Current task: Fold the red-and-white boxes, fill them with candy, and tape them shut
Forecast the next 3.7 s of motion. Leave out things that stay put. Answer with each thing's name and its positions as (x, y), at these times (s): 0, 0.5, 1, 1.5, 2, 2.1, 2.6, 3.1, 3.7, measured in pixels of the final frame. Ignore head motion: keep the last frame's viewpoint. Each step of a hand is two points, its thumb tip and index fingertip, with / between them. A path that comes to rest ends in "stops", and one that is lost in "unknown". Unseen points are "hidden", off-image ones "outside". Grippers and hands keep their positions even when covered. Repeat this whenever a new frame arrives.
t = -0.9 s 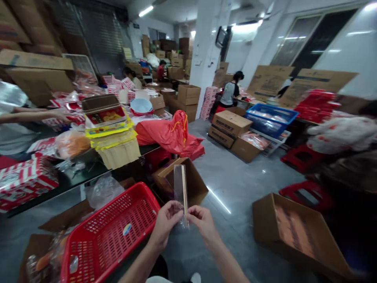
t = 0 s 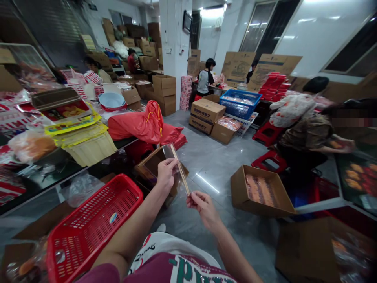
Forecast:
clear packet of wooden chopsticks: (178, 173) (170, 164) (165, 152) (163, 152) (177, 163) (175, 162) (174, 168) (148, 168) (123, 167)
left hand: (180, 159)/(178, 161) (172, 152)/(170, 154) (165, 145)/(165, 150) (164, 143)/(163, 146) (183, 154)/(179, 155) (181, 153)/(178, 155) (175, 158)/(171, 161) unknown
right hand: (192, 193)/(188, 197) (182, 179)/(183, 183) (188, 174)/(190, 178) (175, 174)/(178, 171) (180, 174)/(180, 181) (180, 177)/(180, 184) (183, 178)/(182, 181) (158, 181)/(158, 183) (141, 168)/(143, 172)

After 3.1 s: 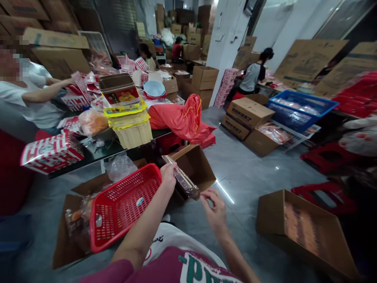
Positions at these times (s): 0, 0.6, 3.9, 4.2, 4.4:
clear packet of wooden chopsticks: (191, 174) (164, 164) hidden hidden hidden
right hand: (203, 196)/(201, 196) (182, 171)/(182, 174) unknown

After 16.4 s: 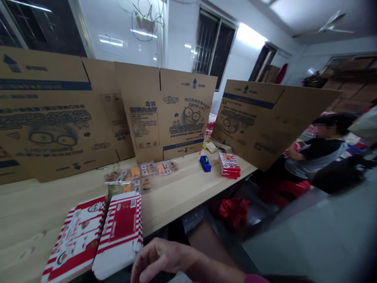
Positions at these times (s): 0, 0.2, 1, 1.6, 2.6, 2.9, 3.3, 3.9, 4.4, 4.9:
flat red-and-white candy box: (122, 226) (122, 226) (121, 222) (127, 212) (172, 206) (175, 207) (176, 195) (183, 205) (178, 201) (184, 211)
right hand: outside/(133, 282) (147, 232)/(145, 237) (154, 220)/(155, 224) (169, 219)/(168, 222) (188, 186)/(187, 180) (181, 192)/(180, 191) (190, 191)/(187, 183) (185, 196)/(184, 196) (181, 191)/(178, 190) (185, 200)/(184, 200)

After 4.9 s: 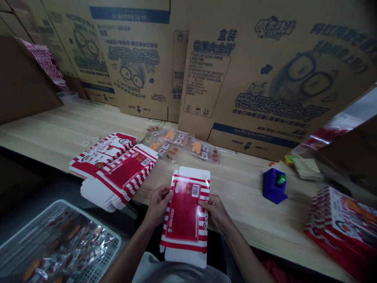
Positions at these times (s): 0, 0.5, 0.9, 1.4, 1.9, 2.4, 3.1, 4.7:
flat red-and-white candy box: (186, 216) (185, 227) (184, 229) (184, 232) (184, 233) (182, 234) (183, 234) (180, 211)
left hand: (175, 190)/(176, 190) (177, 193)/(177, 183) (176, 191)/(175, 185) (175, 196)/(175, 200) (176, 190)/(176, 196) (173, 197)/(171, 203) (175, 196)/(173, 198) (180, 185)/(176, 183)
right hand: (199, 204)/(197, 202) (202, 196)/(202, 187) (200, 197)/(200, 188) (199, 198)/(198, 200) (191, 195)/(192, 193) (193, 201)/(187, 205) (193, 196)/(191, 196) (285, 187)/(280, 191)

